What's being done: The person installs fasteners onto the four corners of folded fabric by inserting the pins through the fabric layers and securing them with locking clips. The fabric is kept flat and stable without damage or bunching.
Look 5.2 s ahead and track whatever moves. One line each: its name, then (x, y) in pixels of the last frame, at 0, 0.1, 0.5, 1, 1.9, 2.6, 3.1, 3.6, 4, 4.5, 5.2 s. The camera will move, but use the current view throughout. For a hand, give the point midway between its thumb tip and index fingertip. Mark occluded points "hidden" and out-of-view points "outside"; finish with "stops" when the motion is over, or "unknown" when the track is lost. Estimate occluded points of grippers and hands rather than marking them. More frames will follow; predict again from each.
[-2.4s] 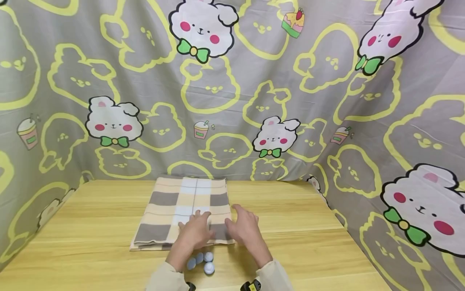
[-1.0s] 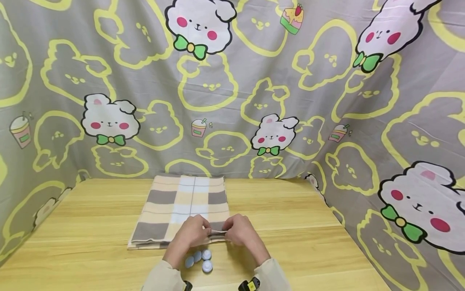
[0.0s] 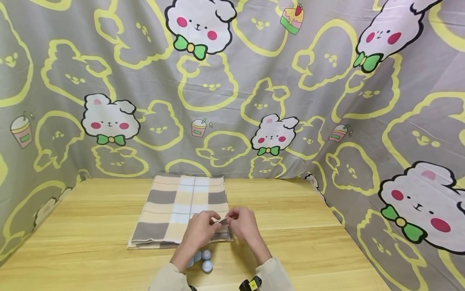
small blue-headed fastener pin: hidden hidden hidden hidden (246, 232) (246, 231) (241, 218) (230, 216) hidden hidden (220, 218)
left hand: (221, 225) (220, 225) (219, 225) (216, 223) (212, 221) (212, 222) (212, 219) (215, 220) stops
right hand: (227, 222) (227, 221) (226, 220) (232, 212) (249, 228) (252, 229) (242, 222) (230, 221) (223, 221) (222, 219) (221, 223)

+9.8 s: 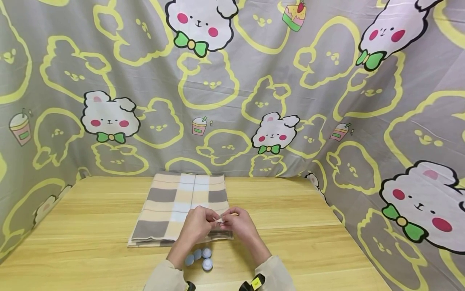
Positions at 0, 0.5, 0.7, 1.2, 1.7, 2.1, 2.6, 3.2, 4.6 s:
round light blue locking clip: (190, 259) (190, 259) (190, 259) (190, 261) (189, 259) (190, 246) (200, 218) (208, 214) (214, 212)
left hand: (219, 225) (212, 230) (202, 240) (190, 260) (189, 260) (191, 248) (202, 223) (209, 216) (214, 211)

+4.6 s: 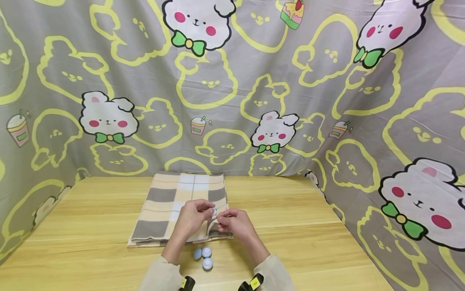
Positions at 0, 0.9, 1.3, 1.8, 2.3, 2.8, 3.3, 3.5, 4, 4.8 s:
left hand: (213, 211) (216, 212) (218, 213) (217, 210) (217, 213) (217, 212) (217, 213) (217, 213) (218, 217) (218, 225)
right hand: (217, 220) (217, 220) (220, 214) stops

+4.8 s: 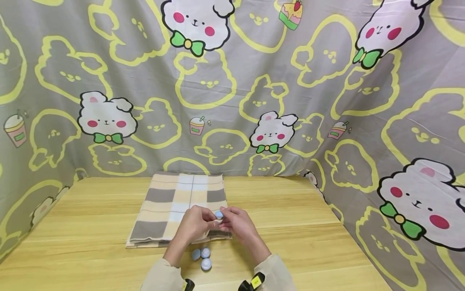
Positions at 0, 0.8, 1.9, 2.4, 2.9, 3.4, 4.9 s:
round light blue locking clip: (219, 214) (217, 213) (162, 205) (164, 207) (163, 209) stops
left hand: (217, 226) (214, 220) (161, 213) (159, 213) (188, 213) (215, 236) (215, 223)

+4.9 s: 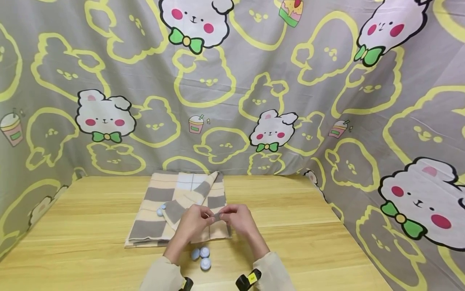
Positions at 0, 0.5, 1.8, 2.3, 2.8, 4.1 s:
small blue-headed fastener pin: hidden (244, 229) (246, 228) (235, 219) (220, 220) (217, 218)
left hand: (214, 222) (210, 214) (204, 212) (207, 213) (210, 216) (213, 217)
right hand: (219, 217) (237, 213) (250, 228) (233, 217) (219, 222) (218, 224)

